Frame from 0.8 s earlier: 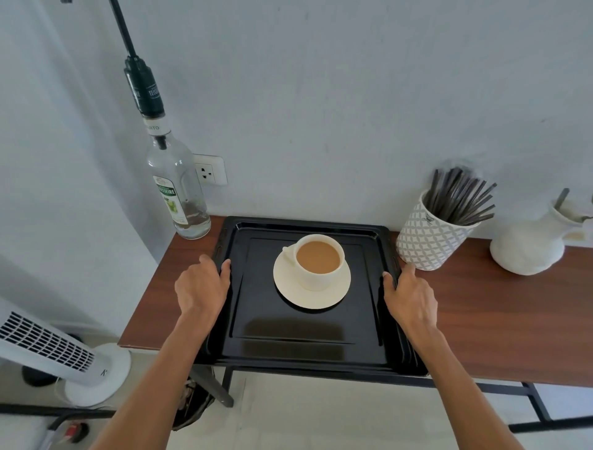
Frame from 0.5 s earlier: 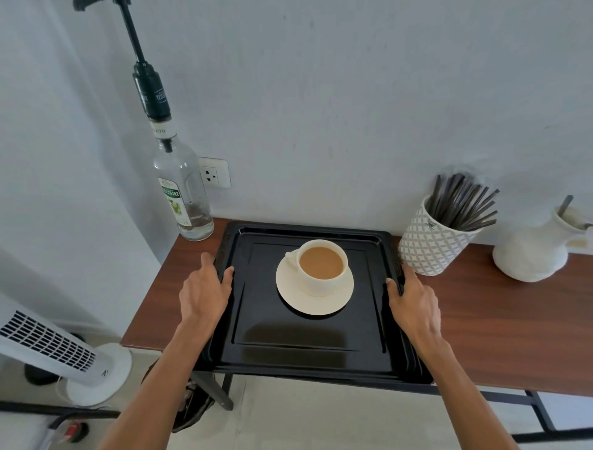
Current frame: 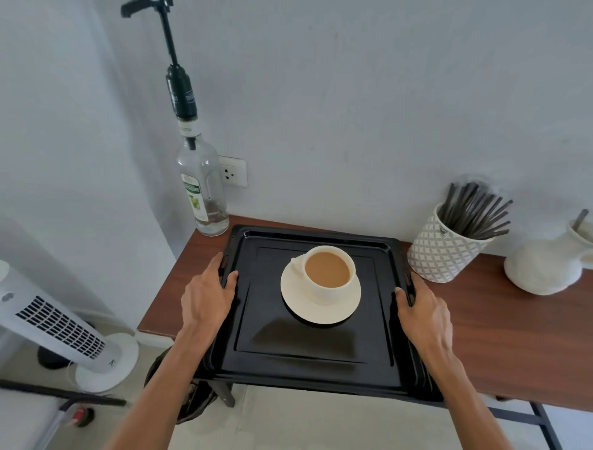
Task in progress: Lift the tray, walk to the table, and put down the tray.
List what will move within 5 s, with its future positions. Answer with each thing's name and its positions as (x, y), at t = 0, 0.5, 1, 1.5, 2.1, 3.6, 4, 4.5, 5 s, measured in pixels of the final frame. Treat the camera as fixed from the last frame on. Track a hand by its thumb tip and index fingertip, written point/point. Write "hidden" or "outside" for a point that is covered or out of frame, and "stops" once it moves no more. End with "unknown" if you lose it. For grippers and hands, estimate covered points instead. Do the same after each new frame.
black tray with coffee cup and saucer: (317, 308) (305, 329) (249, 367) outside outside hidden hidden hidden outside
left hand: (234, 269)/(219, 249) (206, 306)/(190, 309) (104, 394)/(81, 396) outside unknown
right hand: (401, 289)/(414, 270) (391, 295)/(396, 285) (330, 301)/(337, 295) (204, 345)/(213, 332) outside unknown

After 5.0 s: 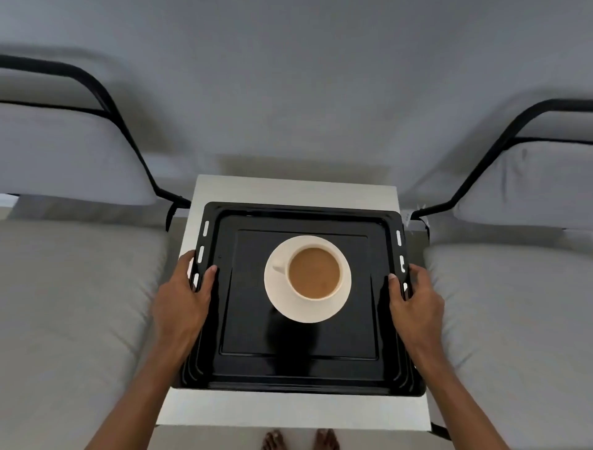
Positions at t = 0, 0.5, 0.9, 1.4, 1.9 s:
black tray with coffee cup and saucer: (301, 295) (297, 278) (296, 272) (297, 264) (297, 264)
left hand: (211, 264)/(194, 252) (227, 256)/(213, 246) (230, 252)/(214, 243) (231, 246)/(216, 238) (230, 249)/(214, 244)
right hand: (395, 276)/(406, 268) (373, 264)/(383, 259) (369, 259)/(378, 257) (368, 253)/(380, 249) (367, 256)/(382, 249)

